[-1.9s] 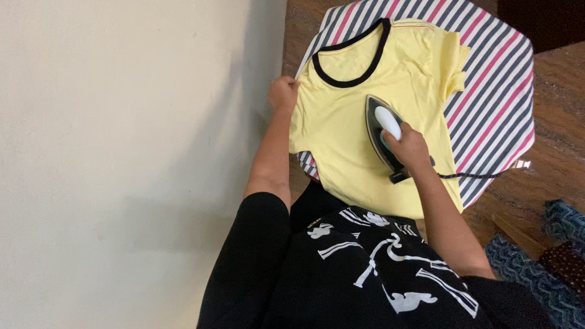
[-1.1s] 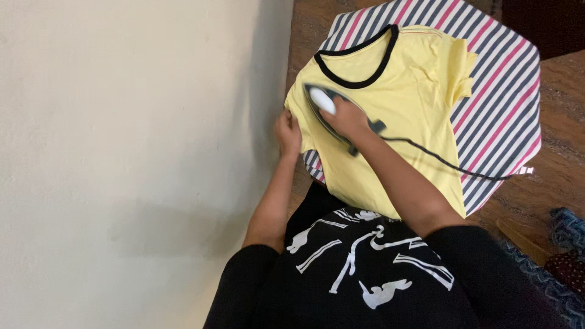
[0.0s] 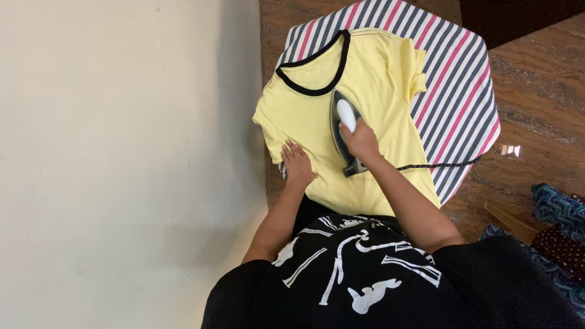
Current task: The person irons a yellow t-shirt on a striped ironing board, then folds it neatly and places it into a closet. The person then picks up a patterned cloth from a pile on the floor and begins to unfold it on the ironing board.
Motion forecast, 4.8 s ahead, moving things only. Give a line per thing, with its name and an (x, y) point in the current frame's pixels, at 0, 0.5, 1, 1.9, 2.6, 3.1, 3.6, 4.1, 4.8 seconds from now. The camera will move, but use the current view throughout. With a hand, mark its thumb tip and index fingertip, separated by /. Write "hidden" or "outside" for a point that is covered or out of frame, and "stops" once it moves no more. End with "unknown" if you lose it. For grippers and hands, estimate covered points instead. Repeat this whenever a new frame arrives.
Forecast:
electric iron with white handle: (347, 133) (376, 68) (406, 145) (450, 119) (458, 121) stops
yellow t-shirt with black collar: (343, 126) (343, 126) (343, 126) (337, 124) (337, 134) (326, 154) (332, 149) stops
left hand: (316, 175)/(295, 144) (319, 176)/(297, 145) (320, 176)/(299, 143) (317, 181)/(302, 180) (306, 184)/(303, 186) (272, 203)/(268, 206) (330, 173)/(329, 170) (375, 214)/(375, 213) (369, 165)/(366, 155)
right hand: (343, 124)/(357, 128) (375, 48)/(386, 56) (406, 146)/(420, 138) (424, 142)/(446, 132) (388, 203)/(389, 203) (389, 188)/(395, 183) (416, 146)/(421, 148) (416, 149)/(429, 150) (420, 150)/(431, 152)

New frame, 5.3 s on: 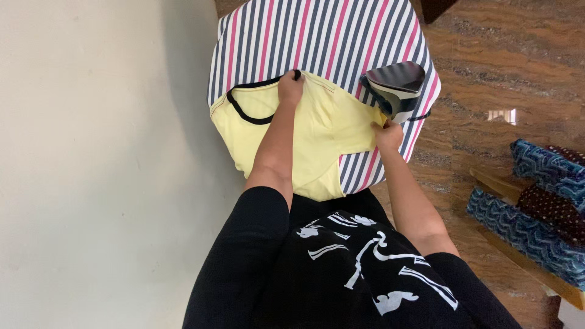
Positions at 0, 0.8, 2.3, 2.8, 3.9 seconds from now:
electric iron with white handle: (395, 90) (393, 92) (312, 99) (311, 115) (314, 146)
left hand: (303, 76)/(298, 76) (316, 173)/(306, 151) (302, 196)/(289, 177) stops
right hand: (371, 127)/(381, 128) (392, 119)/(398, 115) (307, 101)/(313, 93) (308, 124)/(311, 113) (311, 157)/(314, 149)

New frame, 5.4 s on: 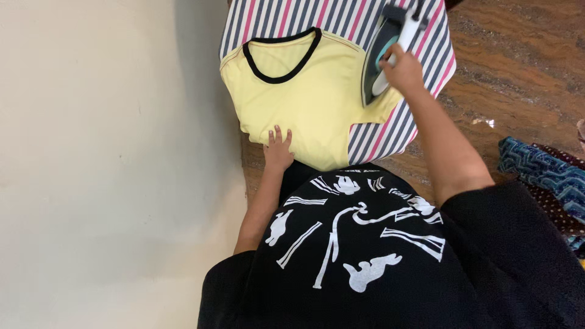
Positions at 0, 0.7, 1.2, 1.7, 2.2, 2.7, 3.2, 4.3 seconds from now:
electric iron with white handle: (389, 53) (404, 60) (416, 62) (394, 75) (395, 72) (413, 6) (404, 11) (419, 21)
yellow t-shirt with black collar: (302, 108) (302, 108) (302, 108) (302, 108) (302, 108) (302, 108) (302, 108) (355, 142)
left hand: (293, 154)/(290, 130) (293, 155)/(290, 130) (294, 155)/(290, 130) (293, 156)/(289, 130) (292, 153)/(288, 127) (287, 154)/(286, 127) (274, 129)/(277, 122) (301, 53)/(301, 45)
right hand: (380, 65)/(387, 57) (390, 68)/(398, 63) (403, 72)/(413, 67) (381, 86)/(387, 79) (386, 83)/(392, 77) (443, 17)/(434, 12) (427, 26)/(416, 26) (471, 178)/(472, 182)

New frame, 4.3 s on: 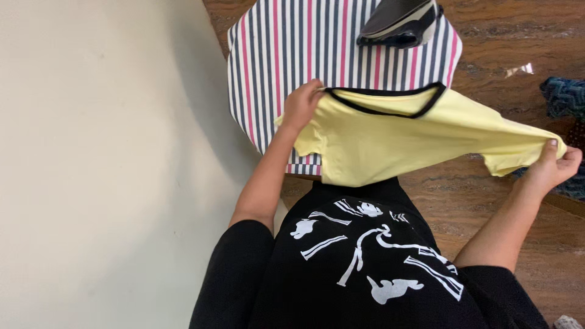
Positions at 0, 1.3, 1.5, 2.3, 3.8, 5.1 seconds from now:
electric iron with white handle: (402, 24) (402, 24) (402, 24) (389, 93) (409, 115) (363, 72)
yellow t-shirt with black collar: (398, 139) (390, 120) (391, 118) (396, 118) (402, 126) (415, 103)
left hand: (323, 93)/(320, 86) (319, 129)/(313, 130) (322, 132)/(320, 135) (325, 138)/(322, 139) (332, 144)/(329, 146) (333, 145)/(333, 144)
right hand: (553, 138)/(556, 142) (388, 66)/(391, 61) (449, 44)/(433, 45) (384, 112)/(390, 103) (418, 140)/(418, 132) (360, 91)/(362, 84)

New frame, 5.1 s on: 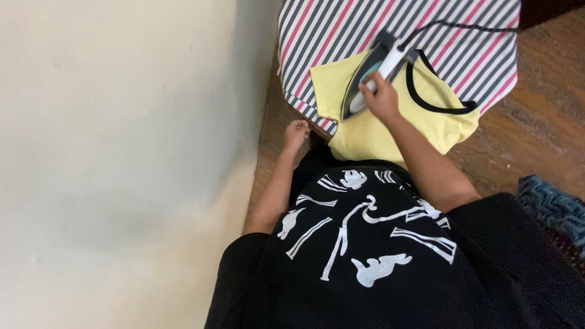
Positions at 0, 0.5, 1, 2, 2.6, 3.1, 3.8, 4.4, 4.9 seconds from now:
electric iron with white handle: (375, 75) (362, 60) (359, 20) (364, 33) (376, 55) (370, 54) (353, 69) (475, 7) (496, 6)
yellow t-shirt with black collar: (388, 119) (388, 119) (388, 119) (388, 119) (398, 76) (399, 81) (399, 88) (401, 93) (401, 100)
left hand: (307, 121)/(308, 122) (313, 126)/(314, 125) (314, 128)/(314, 126) (315, 116)/(315, 115) (329, 68)/(322, 59) (323, 66)/(319, 70) (320, 63)/(317, 67) (319, 66)/(317, 68) (332, 85)/(320, 71)
right hand: (361, 87)/(367, 83) (352, 76)/(358, 69) (344, 34)/(348, 27) (349, 54)/(355, 44) (357, 70)/(363, 63) (353, 70)/(359, 63) (342, 86)/(347, 75) outside outside

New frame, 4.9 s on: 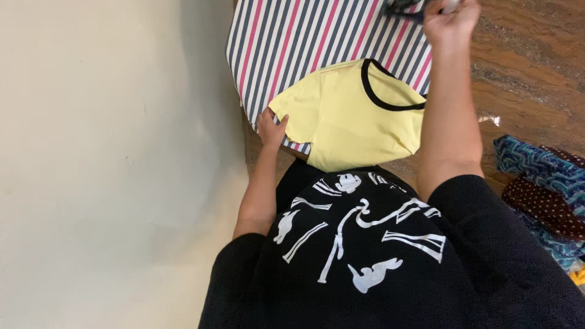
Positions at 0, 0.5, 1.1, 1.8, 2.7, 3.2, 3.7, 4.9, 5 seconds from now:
electric iron with white handle: (416, 8) (411, 21) (410, 10) outside stops
yellow t-shirt with black collar: (352, 121) (346, 120) (349, 120) (357, 125) (360, 139) (343, 192) (367, 114) (350, 84) (348, 81)
left hand: (286, 117)/(270, 108) (284, 110)/(260, 98) (317, 71)/(316, 64) (403, 84)/(398, 71) (267, 108)/(269, 104) (147, 168)/(151, 162) (292, 27)/(291, 22) (268, 105)/(252, 106) (271, 105)/(253, 103)
right hand: outside (447, 13)/(437, 11) (425, 108)/(430, 102) (351, 156)/(339, 149) (494, 142)/(513, 137) (492, 248)/(490, 236) (447, 99)/(459, 87) (422, 59)/(434, 48) (418, 51)/(424, 48)

